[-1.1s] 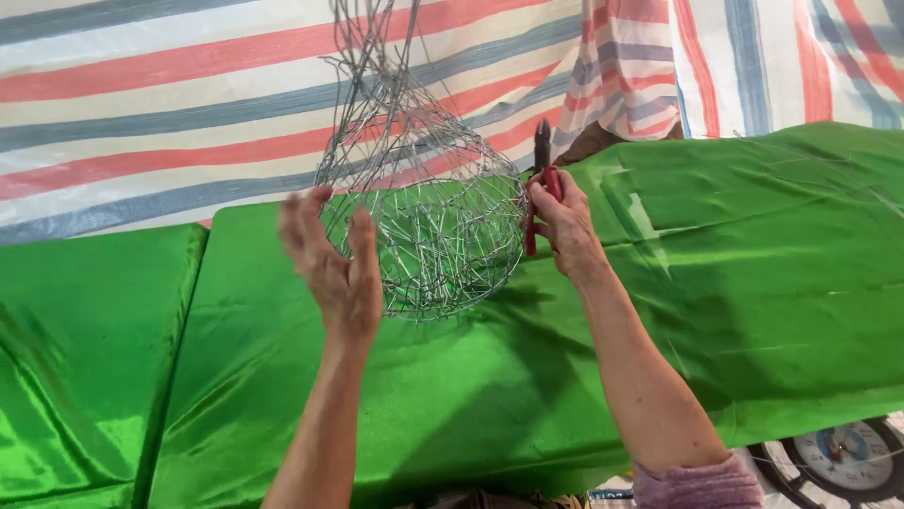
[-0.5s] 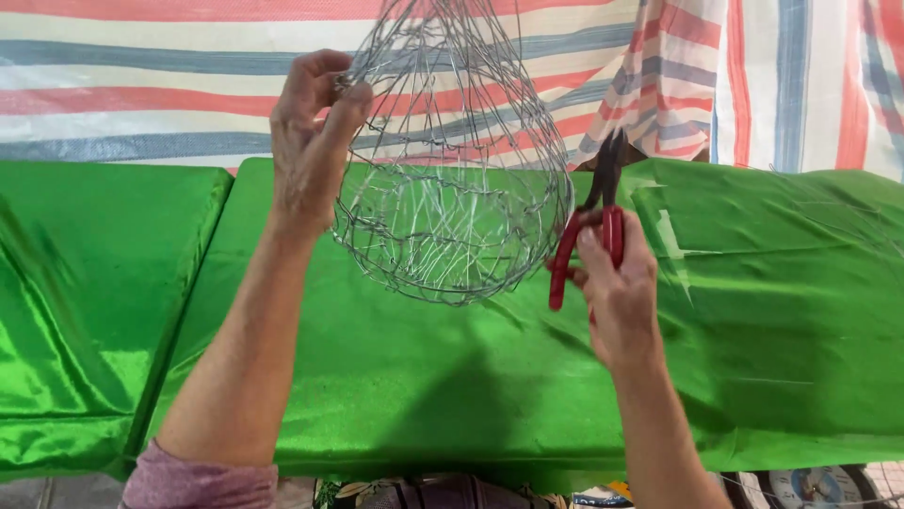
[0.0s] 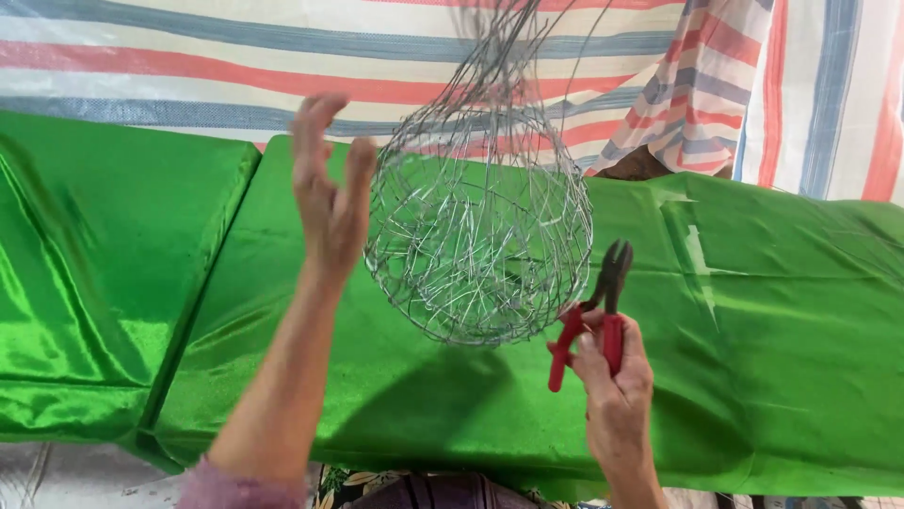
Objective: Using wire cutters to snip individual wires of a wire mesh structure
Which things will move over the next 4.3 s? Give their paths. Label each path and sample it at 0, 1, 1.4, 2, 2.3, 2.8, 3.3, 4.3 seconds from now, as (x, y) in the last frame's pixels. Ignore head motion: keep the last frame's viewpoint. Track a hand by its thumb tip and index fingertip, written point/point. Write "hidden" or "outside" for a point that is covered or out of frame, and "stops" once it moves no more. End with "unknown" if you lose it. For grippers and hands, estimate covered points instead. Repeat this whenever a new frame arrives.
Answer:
red-handled wire cutters: (597, 314) (501, 394) (493, 382) (489, 379) (485, 373) (483, 372) (477, 368) (464, 400)
left hand: (365, 144)/(351, 103) (456, 326)/(458, 326) (440, 317)/(442, 335) (438, 318)/(443, 338) (438, 317)/(439, 344) (434, 316)/(438, 341) (437, 313)/(431, 345) (412, 358)/(414, 322)
right hand: (586, 340)/(582, 325) (522, 421)/(506, 422) (517, 401)/(502, 405) (511, 396)/(498, 398) (508, 389)/(496, 392) (502, 390)/(491, 392) (480, 388)/(473, 385) (481, 429)/(467, 425)

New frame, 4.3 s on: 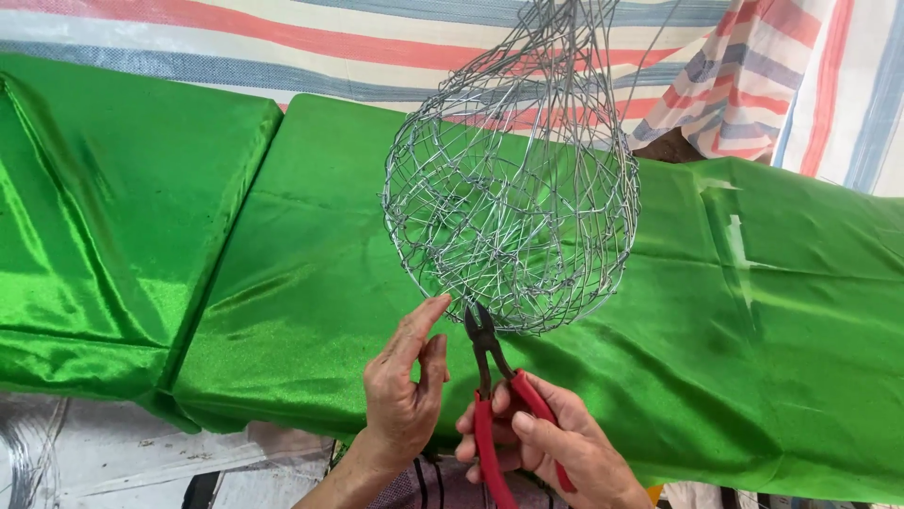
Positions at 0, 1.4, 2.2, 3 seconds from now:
red-handled wire cutters: (496, 387) (563, 429) (541, 416) (530, 387)
left hand: (440, 339)/(444, 302) (486, 335)/(468, 298) (468, 358)/(465, 329) (539, 316)/(482, 204)
right hand: (514, 420)/(497, 414) (568, 464)/(555, 453) (543, 444)/(533, 438) (526, 409)/(518, 401)

